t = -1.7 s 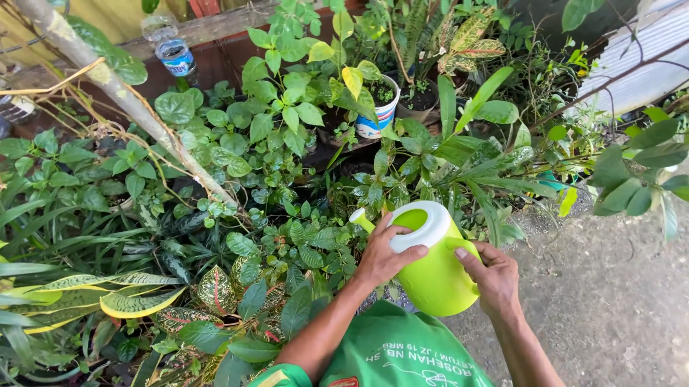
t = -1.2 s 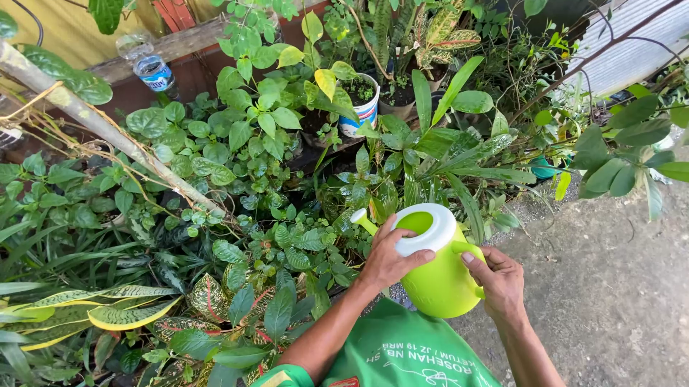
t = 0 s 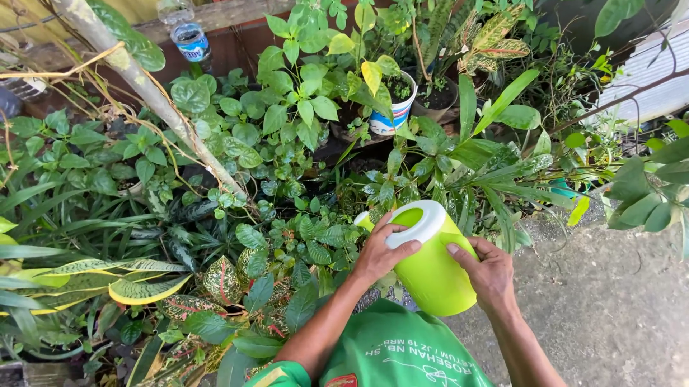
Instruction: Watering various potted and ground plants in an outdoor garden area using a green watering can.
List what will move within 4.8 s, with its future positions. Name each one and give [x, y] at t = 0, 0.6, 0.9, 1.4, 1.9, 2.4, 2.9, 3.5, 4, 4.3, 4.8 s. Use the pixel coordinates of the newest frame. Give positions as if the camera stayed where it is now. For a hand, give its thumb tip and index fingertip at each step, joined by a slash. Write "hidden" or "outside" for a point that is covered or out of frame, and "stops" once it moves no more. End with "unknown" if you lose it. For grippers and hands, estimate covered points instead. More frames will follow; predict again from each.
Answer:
lime green watering can with white top: [431, 258] [465, 269] [470, 272] [443, 270] [417, 264] [437, 266] [454, 273] [417, 267] [417, 261] [447, 269] [488, 288]
left hand: [422, 240]/[409, 228] [462, 265]/[439, 246] [467, 268]/[444, 250] [432, 261]/[419, 248] [406, 247]/[393, 240] [436, 257]/[414, 242] [455, 262]/[431, 246] [405, 249]/[392, 241] [410, 248]/[396, 237] [450, 262]/[427, 244] [490, 285]/[463, 264]
right hand: [443, 247]/[448, 245] [500, 272]/[497, 263] [505, 277]/[503, 267] [471, 265]/[469, 257] [430, 251]/[436, 246] [463, 263]/[466, 259] [481, 268]/[484, 264] [429, 254]/[434, 249] [432, 252]/[438, 247] [474, 267]/[476, 264] [514, 291]/[518, 286]

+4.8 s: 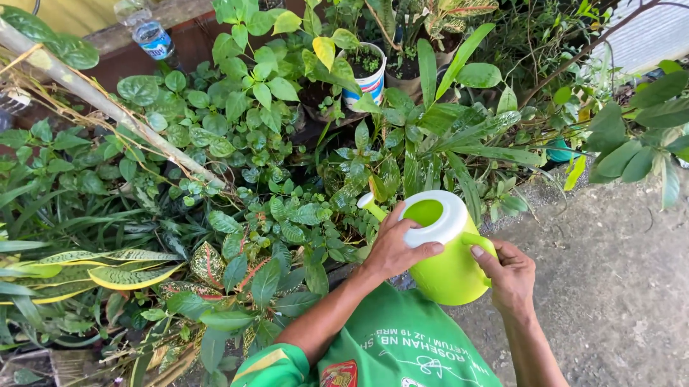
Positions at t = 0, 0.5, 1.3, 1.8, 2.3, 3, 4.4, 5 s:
lime green watering can with white top: [444, 248] [404, 247] [406, 230] [461, 238] [514, 254] [504, 245] [494, 227] [506, 238]
left hand: [441, 244]/[422, 229] [394, 240]/[383, 228] [405, 226]/[389, 217] [464, 243]/[439, 220] [519, 261]/[493, 233] [494, 237]/[474, 219] [495, 224]/[478, 204] [499, 225]/[483, 212]
right hand: [468, 249]/[474, 244] [420, 241]/[424, 236] [429, 230]/[433, 225] [497, 253]/[495, 244] [553, 272]/[550, 263] [535, 248]/[535, 241] [528, 245]/[527, 240] [536, 242]/[538, 237]

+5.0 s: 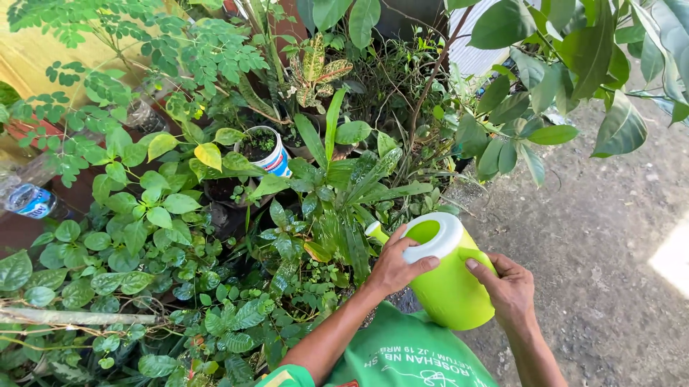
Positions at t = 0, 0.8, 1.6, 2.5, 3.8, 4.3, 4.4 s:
lime green watering can with white top: [447, 271] [429, 273] [434, 269] [415, 259] [431, 269] [408, 260] [406, 258]
left hand: [433, 264]/[419, 249] [413, 265]/[403, 250] [426, 266]/[410, 247] [399, 249]/[392, 240] [417, 262]/[405, 246] [389, 253]/[384, 242] [388, 251]/[382, 242]
right hand: [472, 266]/[472, 258] [451, 267]/[452, 260] [466, 272]/[464, 263] [434, 249]/[434, 244] [456, 262]/[456, 255] [422, 250]/[424, 241] [420, 248]/[423, 240]

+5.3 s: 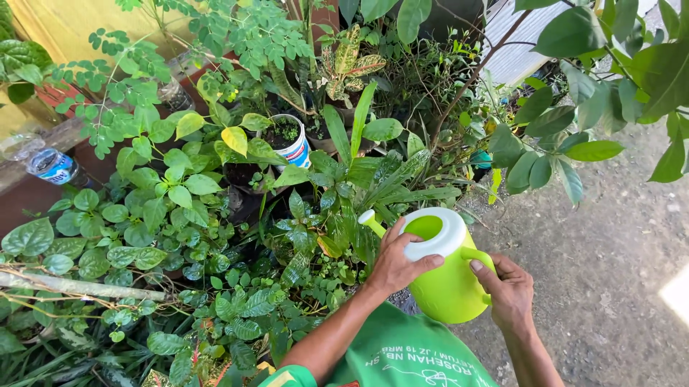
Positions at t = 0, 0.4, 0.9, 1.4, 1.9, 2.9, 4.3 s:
lime green watering can with white top: [444, 266] [448, 268] [424, 258] [418, 254] [425, 259] [404, 248] [427, 256]
left hand: [439, 262]/[420, 242] [437, 260]/[420, 244] [408, 251]/[399, 241] [405, 251]/[393, 239] [415, 255]/[399, 245] [384, 241]/[378, 231] [416, 256]/[399, 240]
right hand: [477, 267]/[475, 258] [476, 263]/[475, 255] [444, 247]/[446, 240] [443, 247]/[443, 238] [451, 256]/[451, 249] [424, 239]/[433, 226] [456, 255]/[456, 242]

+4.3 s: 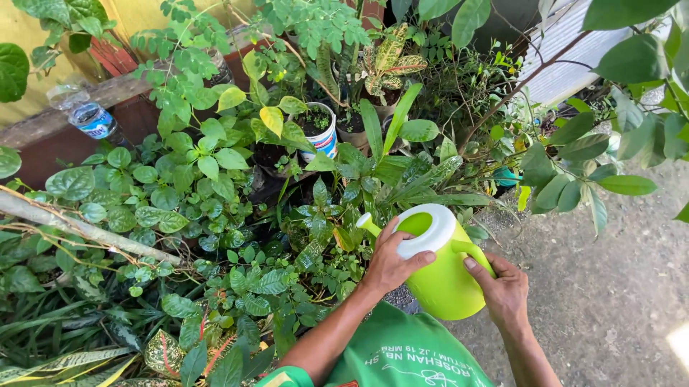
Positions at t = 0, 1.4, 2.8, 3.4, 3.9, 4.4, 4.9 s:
lime green watering can with white top: [440, 261] [412, 250] [409, 249] [423, 257] [429, 261] [413, 253] [400, 243]
left hand: [431, 259]/[414, 241] [406, 249]/[389, 236] [397, 238]/[384, 237] [413, 252]/[401, 231] [423, 261]/[408, 237] [403, 248]/[392, 231] [387, 236]/[377, 222]
right hand: [470, 265]/[472, 253] [439, 255]/[441, 247] [418, 239]/[424, 230] [445, 255]/[448, 244] [453, 262]/[455, 251] [431, 246]/[434, 235] [408, 234]/[412, 227]

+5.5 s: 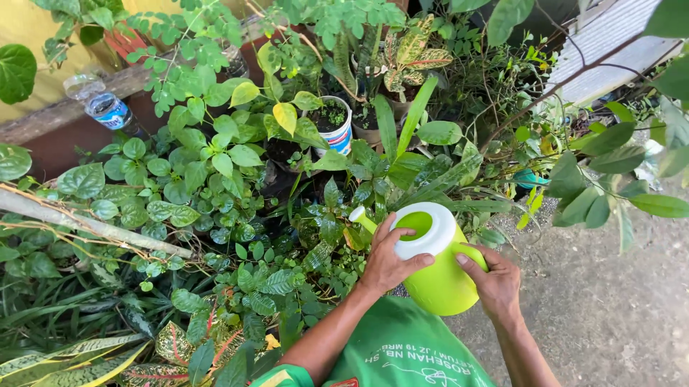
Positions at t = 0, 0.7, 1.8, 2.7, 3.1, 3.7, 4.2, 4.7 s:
lime green watering can with white top: [436, 259] [441, 264] [386, 262] [453, 319] [448, 321] [379, 293] [374, 291] [396, 302]
left hand: [432, 262]/[413, 237] [433, 263]/[416, 238] [373, 266]/[367, 240] [454, 333]/[429, 291] [441, 326]/[420, 290] [363, 288]/[360, 264] [357, 290]/[354, 262] [386, 306]/[375, 272]
right hand: [460, 261]/[464, 248] [465, 261]/[467, 248] [407, 261]/[412, 247] [485, 329]/[487, 312] [475, 324]/[477, 311] [392, 286]/[399, 274] [392, 289]/[400, 273] [423, 307]/[427, 292]

